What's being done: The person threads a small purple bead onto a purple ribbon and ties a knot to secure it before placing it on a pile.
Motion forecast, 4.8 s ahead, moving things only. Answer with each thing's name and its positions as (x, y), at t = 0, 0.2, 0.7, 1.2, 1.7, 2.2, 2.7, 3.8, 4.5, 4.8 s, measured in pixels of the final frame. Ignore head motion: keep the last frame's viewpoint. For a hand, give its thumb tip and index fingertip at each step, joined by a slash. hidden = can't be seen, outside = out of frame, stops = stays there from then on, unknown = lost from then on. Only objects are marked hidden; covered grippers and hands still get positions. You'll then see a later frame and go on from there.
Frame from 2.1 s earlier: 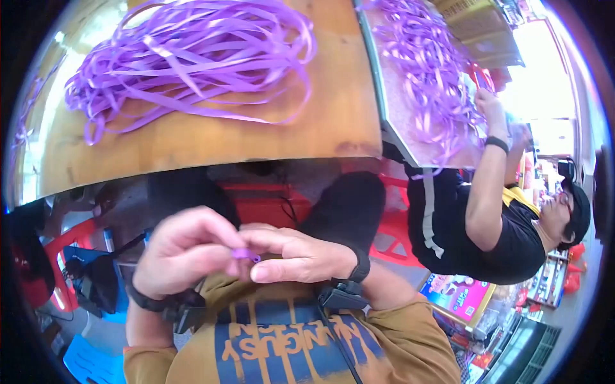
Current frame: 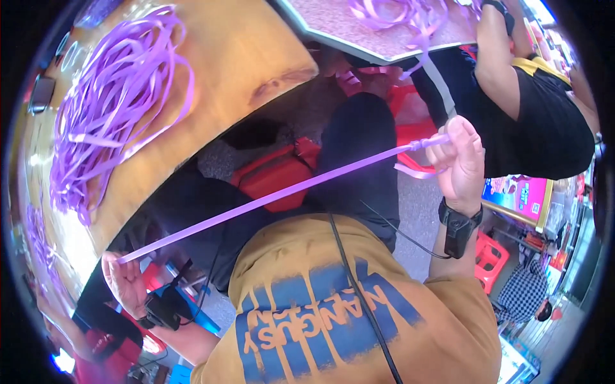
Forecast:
purple ribbon strand: (279, 195) (290, 191) (332, 169) (275, 214) (275, 215) (245, 221) (274, 236) (241, 240) (266, 236) (266, 237)
left hand: (109, 260)/(116, 266) (105, 261)/(113, 267) (273, 230)/(264, 223) unknown
right hand: (457, 118)/(457, 140) (457, 121)/(452, 137) (298, 231)/(267, 205) (295, 216)/(289, 221) (295, 219)/(290, 219) (271, 227)/(269, 225) (270, 251)/(260, 230) (268, 239)/(265, 232) (279, 235)/(263, 222) (279, 232)/(272, 230)

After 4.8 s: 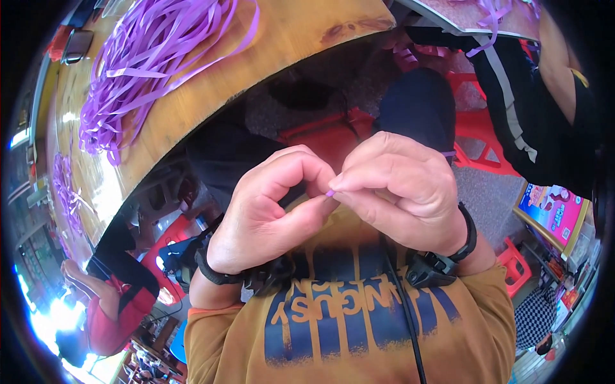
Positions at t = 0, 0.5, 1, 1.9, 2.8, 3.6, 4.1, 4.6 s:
purple ribbon strand: (331, 193) (334, 191) (339, 185) (337, 179) (338, 166) (346, 162) (334, 164) (331, 166)
left hand: (330, 201)/(328, 187) (326, 201)/(325, 190) (332, 194)/(333, 186) (328, 175)/(335, 175) (335, 170)/(333, 162) (335, 166)/(341, 150) (321, 166)/(321, 156) (298, 168)/(306, 146)
right hand: (347, 190)/(343, 184) (352, 187)/(341, 183) (355, 180)/(346, 178) (351, 186)/(345, 177) (358, 167)/(349, 156) (358, 157)/(360, 151) (348, 165)/(350, 151) (351, 172)/(354, 164)

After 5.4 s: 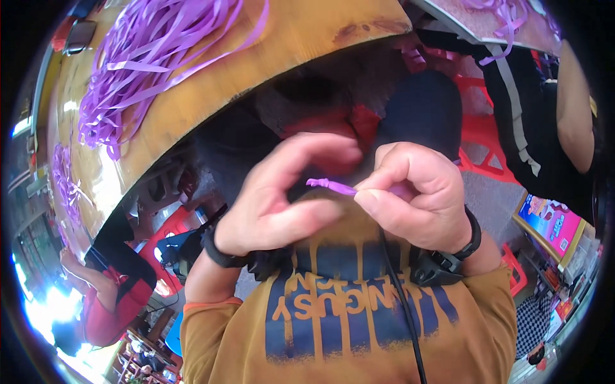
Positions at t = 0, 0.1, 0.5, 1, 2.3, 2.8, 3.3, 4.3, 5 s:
purple ribbon strand: (338, 187) (340, 199) (372, 154) (315, 202) (324, 203) (308, 187) (319, 188) (337, 183) (320, 192)
left hand: (333, 208)/(344, 147) (399, 221)/(420, 169) (250, 174)/(257, 170) (289, 228)/(294, 207) (304, 213)/(302, 208) (311, 212)/(294, 168) (304, 193)/(302, 184) (311, 194)/(312, 192) (308, 194)/(317, 182)
right hand: (364, 198)/(371, 197) (385, 206)/(389, 200) unknown

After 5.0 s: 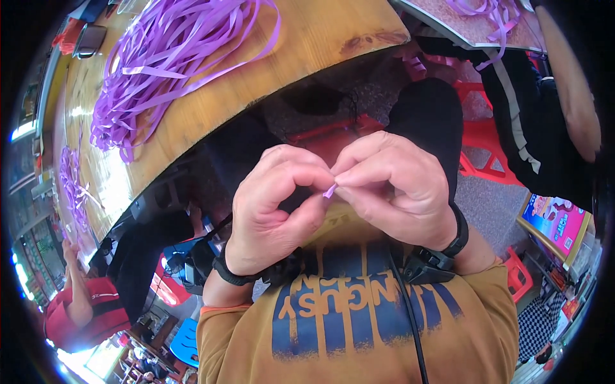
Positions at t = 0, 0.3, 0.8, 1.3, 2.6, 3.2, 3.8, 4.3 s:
purple ribbon strand: (331, 190) (338, 188) (333, 193) (329, 180) (337, 179) (338, 187) (330, 196) (303, 163)
left hand: (318, 193)/(327, 181) (325, 198)/(326, 188) (322, 175)/(331, 178) (329, 189)/(329, 175) (328, 181)/(329, 174) (314, 193)/(318, 175) (297, 200)/(305, 192) (212, 194)/(213, 171)
right hand: (346, 185)/(346, 177) (344, 191)/(339, 180) (351, 189)/(338, 175) (352, 182)/(338, 173) (353, 177)/(354, 170) (359, 185)/(362, 183) (354, 203)/(356, 193) (389, 185)/(379, 182)

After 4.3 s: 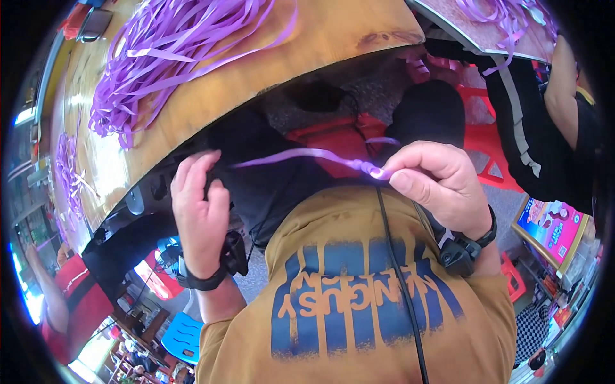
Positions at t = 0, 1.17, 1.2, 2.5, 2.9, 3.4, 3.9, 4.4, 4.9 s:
purple ribbon strand: (312, 154) hidden hidden (306, 159) (329, 167) (322, 171) (332, 176) (385, 161) (379, 178)
small purple bead: (366, 167) hidden hidden hidden (490, 132) (479, 165) (431, 184) (396, 197) (392, 194)
left hand: (213, 183)/(216, 160) (354, 207)/(359, 197) (352, 208)/(355, 198) (131, 205)/(131, 196) (133, 204)/(135, 200) (143, 199)/(143, 192) (189, 198)/(184, 183) (378, 209)/(379, 191) (376, 185)/(375, 165)
right hand: (397, 179)/(388, 176) (368, 214)/(369, 212) (370, 214)/(372, 213) (513, 117)/(509, 133) (493, 144)/(468, 134) (479, 174)/(452, 161) (431, 195)/(412, 187) (398, 206)/(395, 198) (397, 206)/(393, 199)

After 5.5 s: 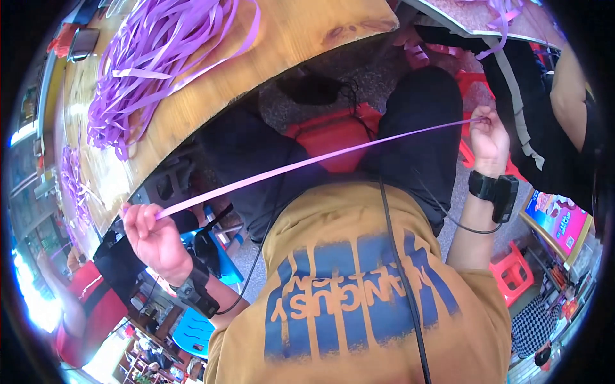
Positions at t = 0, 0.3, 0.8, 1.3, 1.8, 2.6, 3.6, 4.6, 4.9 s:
purple ribbon strand: (317, 159) (303, 174) (96, 122) (81, 116) (93, 79) (106, 90) (107, 81) (107, 79) (104, 75)
small purple bead: (417, 105) (450, 35) hidden (87, 11) (115, 14) (122, 15) (124, 15) (120, 16) (120, 22)
left hand: (123, 219)/(125, 215) (99, 236)/(98, 232) (48, 174)/(45, 147) (76, 28)/(89, 16) (101, 23)/(115, 16) (111, 29)/(121, 19) (117, 24)/(126, 14) (116, 27)/(119, 19) (126, 31)/(118, 24)
right hand: (491, 108)/(491, 104) (516, 109)/(513, 104) unknown

